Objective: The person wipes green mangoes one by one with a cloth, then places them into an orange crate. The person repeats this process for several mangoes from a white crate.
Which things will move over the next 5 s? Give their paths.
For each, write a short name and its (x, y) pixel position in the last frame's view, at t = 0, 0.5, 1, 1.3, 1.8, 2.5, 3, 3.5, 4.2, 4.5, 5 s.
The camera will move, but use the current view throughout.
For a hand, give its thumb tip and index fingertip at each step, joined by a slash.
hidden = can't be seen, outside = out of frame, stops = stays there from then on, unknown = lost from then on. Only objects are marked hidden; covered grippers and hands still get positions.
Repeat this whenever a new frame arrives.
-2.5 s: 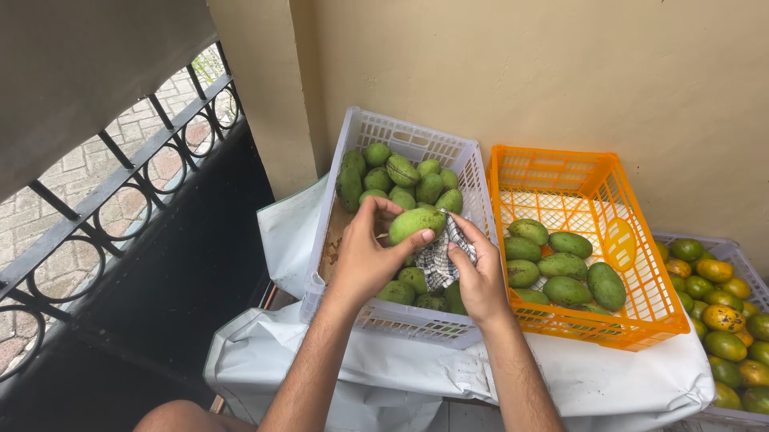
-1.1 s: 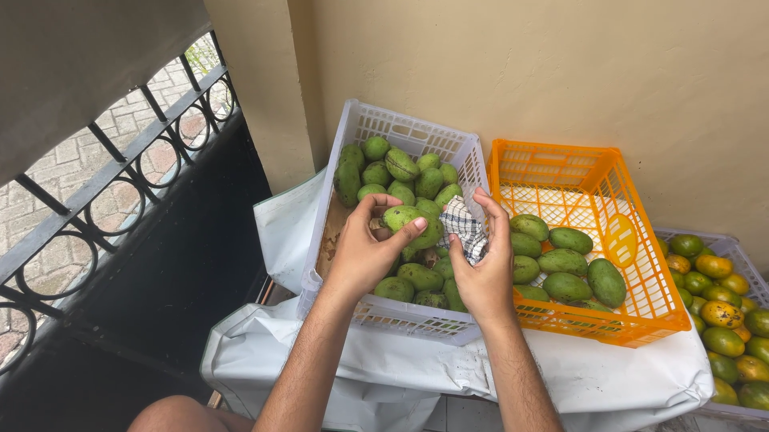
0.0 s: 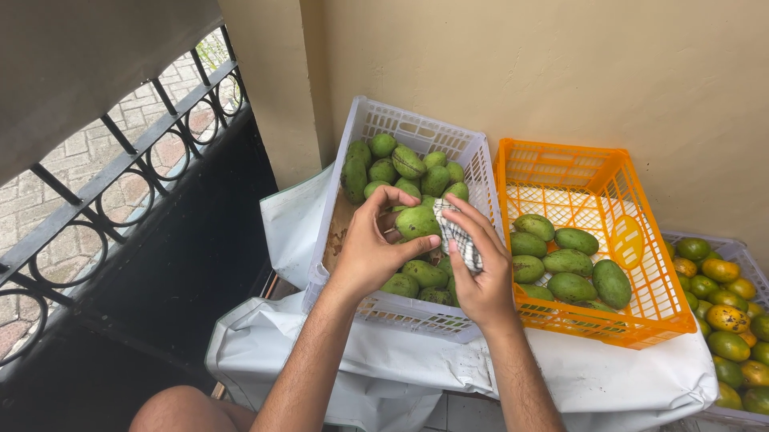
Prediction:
green mango: (418, 223) (413, 234) (417, 235) (417, 234) (417, 237) (423, 242) stops
black-and-white checked cloth: (458, 235) (444, 253) (448, 241) (471, 225) (451, 241) (454, 241) (466, 229) (466, 232) stops
left hand: (434, 243)/(409, 206) (443, 248)/(438, 203) (442, 248)/(433, 207) (444, 249)/(434, 201) (442, 255)/(421, 218) (442, 263)/(423, 225) stops
right hand: (454, 238)/(443, 207) (441, 259)/(424, 240) (454, 241)/(435, 215) (481, 226)/(482, 193) (436, 247)/(429, 226) (438, 250)/(432, 219) (474, 229)/(463, 201) (469, 231)/(463, 213) (459, 234)/(455, 214) (468, 230)/(467, 211) (467, 229)/(465, 212)

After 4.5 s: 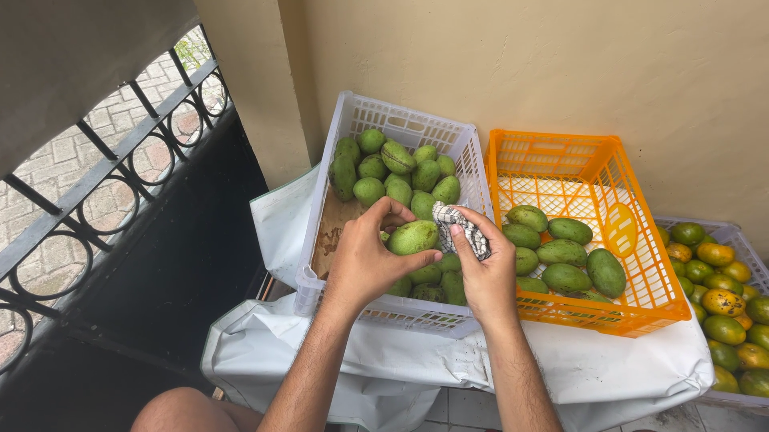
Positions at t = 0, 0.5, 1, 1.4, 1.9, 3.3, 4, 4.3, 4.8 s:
black-and-white checked cloth: (460, 229) (457, 230) (456, 230) (452, 237) (448, 235) (440, 231) (452, 238) (456, 229) (458, 229)
left hand: (435, 256)/(411, 221) (435, 257)/(410, 223) (434, 258)/(410, 223) (435, 259)/(410, 224) (436, 261)/(411, 228) (434, 242)/(407, 214) (434, 244)/(407, 213) (432, 234)/(409, 207) (442, 257)/(432, 211)
right hand: (456, 225)/(454, 206) (455, 225)/(453, 207) (457, 226)/(453, 206) (443, 231)/(438, 210) (447, 232)/(437, 206) (444, 239)/(423, 212) (449, 235)/(446, 206) (449, 240)/(449, 210) (462, 235)/(453, 206)

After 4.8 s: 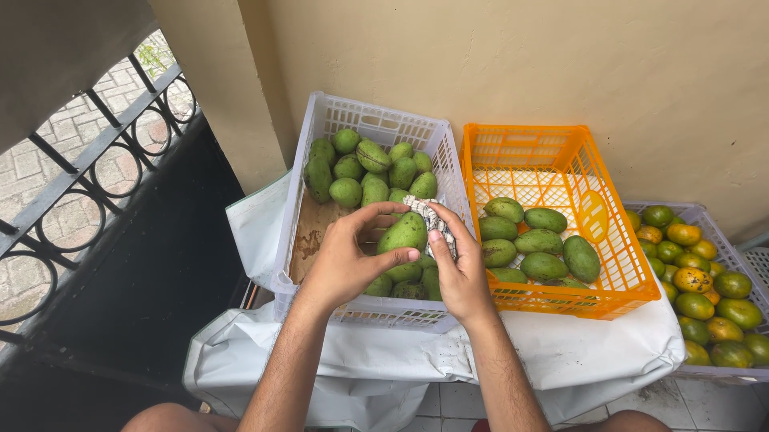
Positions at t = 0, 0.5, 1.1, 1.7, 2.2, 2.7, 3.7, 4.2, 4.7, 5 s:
green mango: (402, 235) (400, 235) (397, 237) (394, 237) (395, 237) (394, 237) (387, 222) (386, 222) (392, 224) (399, 227)
black-and-white checked cloth: (433, 224) (433, 227) (433, 227) (430, 227) (430, 227) (429, 226) (412, 246) (416, 245) (431, 221) (432, 221)
left hand: (417, 254)/(406, 208) (418, 253)/(406, 205) (411, 257)/(400, 211) (410, 256)/(401, 212) (408, 256)/(401, 212) (408, 256)/(399, 213) (404, 237)/(374, 204) (407, 237)/(382, 199) (406, 227)/(389, 203) (412, 234)/(399, 208)
right hand: (437, 231)/(427, 202) (433, 233)/(421, 204) (430, 230)/(418, 205) (428, 232)/(415, 209) (428, 234)/(417, 209) (425, 234)/(415, 210) (413, 239)/(406, 213) (420, 237)/(409, 218) (426, 234)/(423, 200) (432, 230)/(429, 196)

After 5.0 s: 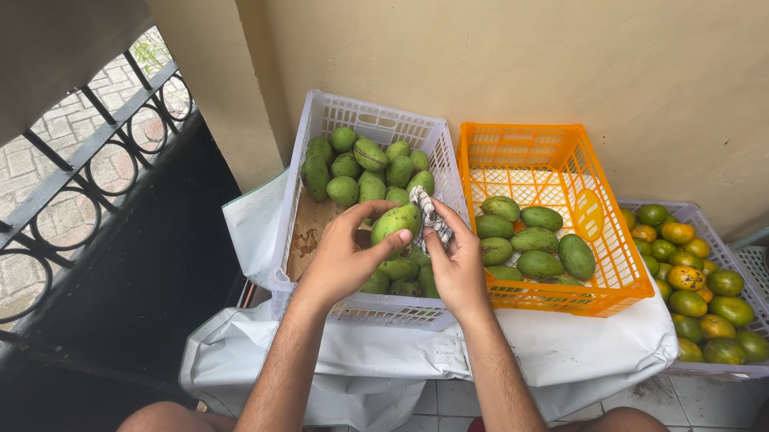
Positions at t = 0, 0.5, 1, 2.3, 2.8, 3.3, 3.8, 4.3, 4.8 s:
black-and-white checked cloth: (430, 220) (430, 227) (424, 229) (424, 243) (420, 244) (414, 224) stops
left hand: (410, 233)/(397, 207) (411, 254)/(406, 207) (405, 246)/(388, 200) (415, 239)/(391, 206) (398, 240)/(381, 212) (400, 253)/(380, 220) (398, 253)/(384, 212) (402, 253)/(386, 210) (407, 248)/(381, 216)
right hand: (430, 229)/(427, 195) (426, 227)/(412, 200) (425, 232)/(404, 204) (423, 239)/(405, 202) (409, 250)/(394, 224) (415, 223)/(392, 208) (409, 227)/(384, 211) (418, 225)/(395, 206) (423, 225)/(398, 202)

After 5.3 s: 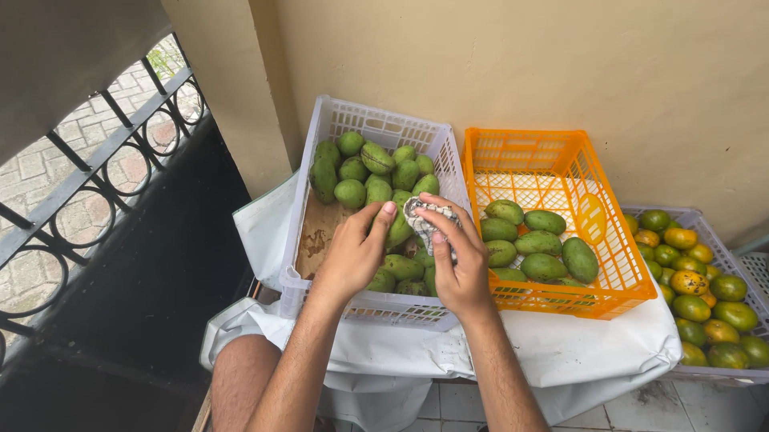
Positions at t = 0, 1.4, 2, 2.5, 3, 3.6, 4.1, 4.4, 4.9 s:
left hand: (392, 206)/(398, 214) (381, 217)/(398, 223) (382, 218)/(397, 225) (383, 221)/(395, 235) (380, 221)/(397, 229) (382, 221)/(397, 232) (381, 220)/(397, 233) (386, 219)/(395, 234) (409, 238)/(406, 204)

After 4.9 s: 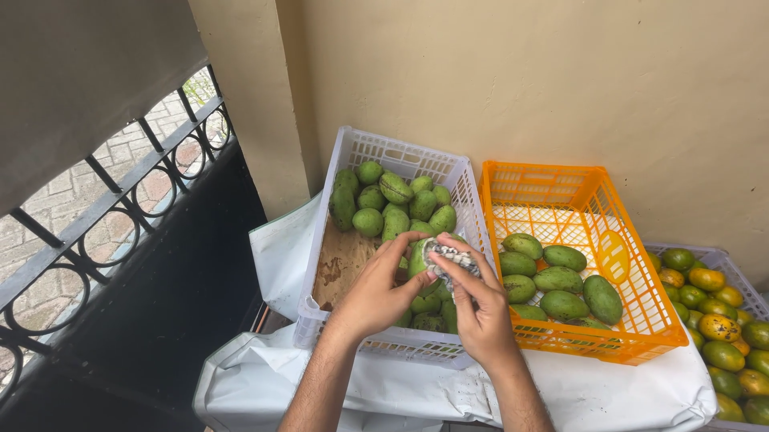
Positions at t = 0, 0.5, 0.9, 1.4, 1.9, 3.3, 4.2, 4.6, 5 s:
black-and-white checked cloth: (449, 263) (441, 263) (447, 264) (455, 264) (446, 270) (461, 260) (466, 263) (471, 264) (453, 278)
left hand: (431, 274)/(428, 238) (432, 266)/(412, 229) (435, 280)/(410, 242) (434, 286)/(408, 245) (420, 249)/(423, 275) (430, 269)/(421, 237) (432, 285)/(421, 247) (433, 283)/(417, 245) (432, 285)/(427, 238)
right hand: (455, 272)/(432, 246) (451, 271)/(431, 242) (447, 273)/(428, 243) (451, 271)/(434, 236) (444, 289)/(426, 253) (462, 275)/(453, 229) (462, 272)/(462, 227) (486, 266)/(478, 237) (449, 281)/(438, 238)

